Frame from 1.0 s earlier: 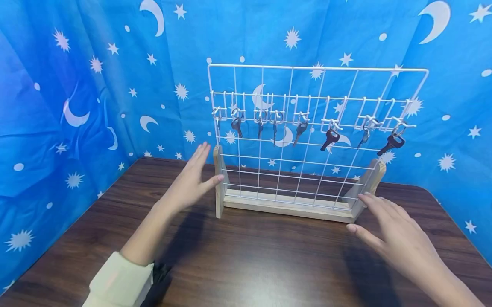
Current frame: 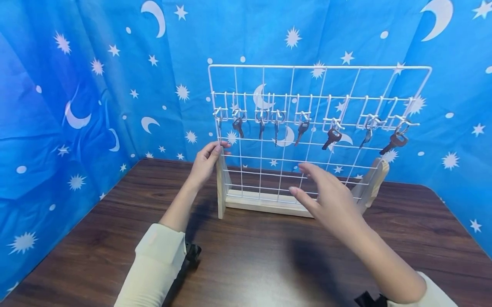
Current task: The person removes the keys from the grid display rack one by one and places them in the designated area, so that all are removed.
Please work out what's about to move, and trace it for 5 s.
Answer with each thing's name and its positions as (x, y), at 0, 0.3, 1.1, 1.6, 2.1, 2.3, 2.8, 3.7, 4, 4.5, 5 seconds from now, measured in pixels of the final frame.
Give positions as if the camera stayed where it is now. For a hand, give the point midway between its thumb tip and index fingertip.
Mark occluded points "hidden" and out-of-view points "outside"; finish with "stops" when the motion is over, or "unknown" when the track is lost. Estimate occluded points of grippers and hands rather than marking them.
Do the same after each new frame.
silver key with ring: (220, 127) (220, 127) (220, 127) (219, 125) (220, 127) (220, 127) (222, 134) (235, 183) (242, 202) (251, 211) (247, 219)
right hand: (296, 176) (265, 158) (219, 125) (222, 123) (224, 125) (225, 125) (226, 132) (237, 182) (245, 199) (253, 212) (249, 219)

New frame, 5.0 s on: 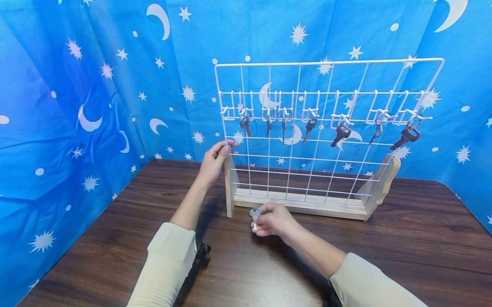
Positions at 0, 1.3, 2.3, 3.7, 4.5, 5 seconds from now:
silver key with ring: (255, 217) (250, 231) stops
right hand: (257, 217) (254, 229) (255, 230) (245, 128) (250, 122) (250, 123)

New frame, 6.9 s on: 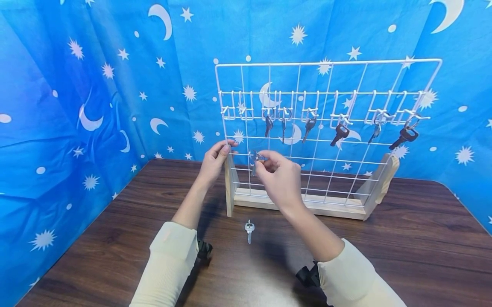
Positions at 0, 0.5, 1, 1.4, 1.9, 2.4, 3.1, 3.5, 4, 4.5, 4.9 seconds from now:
silver key with ring: (258, 162) (257, 178) (259, 200) (262, 214) (264, 223) (263, 228) stops
right hand: (260, 158) (259, 174) (262, 196) (266, 211) (268, 220) (267, 225) (267, 227) (267, 227) (268, 227) (268, 216) (265, 186)

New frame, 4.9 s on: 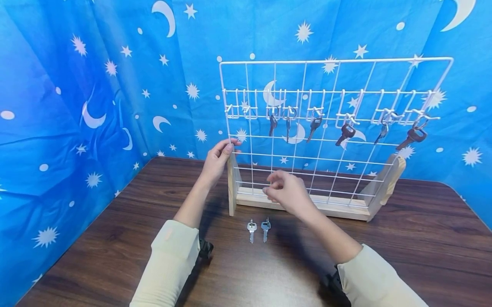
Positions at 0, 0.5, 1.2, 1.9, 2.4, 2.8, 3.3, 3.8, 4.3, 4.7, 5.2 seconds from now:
silver key with ring: (273, 125) (273, 125) (272, 125) (272, 127) (272, 131) (276, 129) (280, 126) (286, 127) (293, 139) (294, 154) (289, 174)
right hand: (269, 186) (274, 148) (273, 128) (270, 129) (271, 132) (274, 129) (278, 127) (284, 128) (291, 141) (292, 155) (289, 175)

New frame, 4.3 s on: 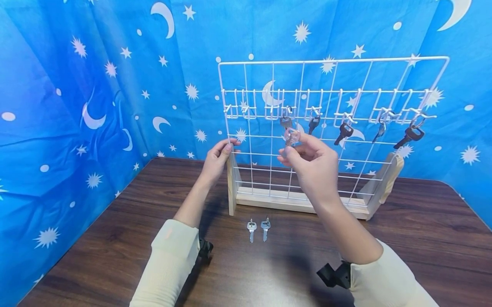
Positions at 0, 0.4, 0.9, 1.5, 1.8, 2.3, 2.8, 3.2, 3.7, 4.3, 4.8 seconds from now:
silver key with ring: (291, 139) (293, 153) (287, 173) (282, 188) (282, 195) (282, 205) (280, 213) (280, 219) (280, 225) (279, 229) (279, 229)
right hand: (289, 140) (291, 155) (287, 174) (284, 191) (285, 199) (285, 208) (285, 216) (283, 221) (285, 227) stops

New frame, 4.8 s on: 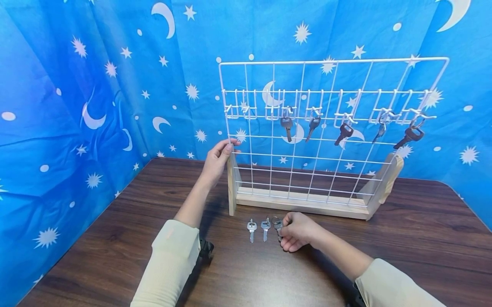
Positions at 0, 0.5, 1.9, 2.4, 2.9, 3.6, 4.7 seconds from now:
right hand: (284, 230) (285, 231) (300, 144) (292, 128) (286, 126) (289, 127) (295, 129)

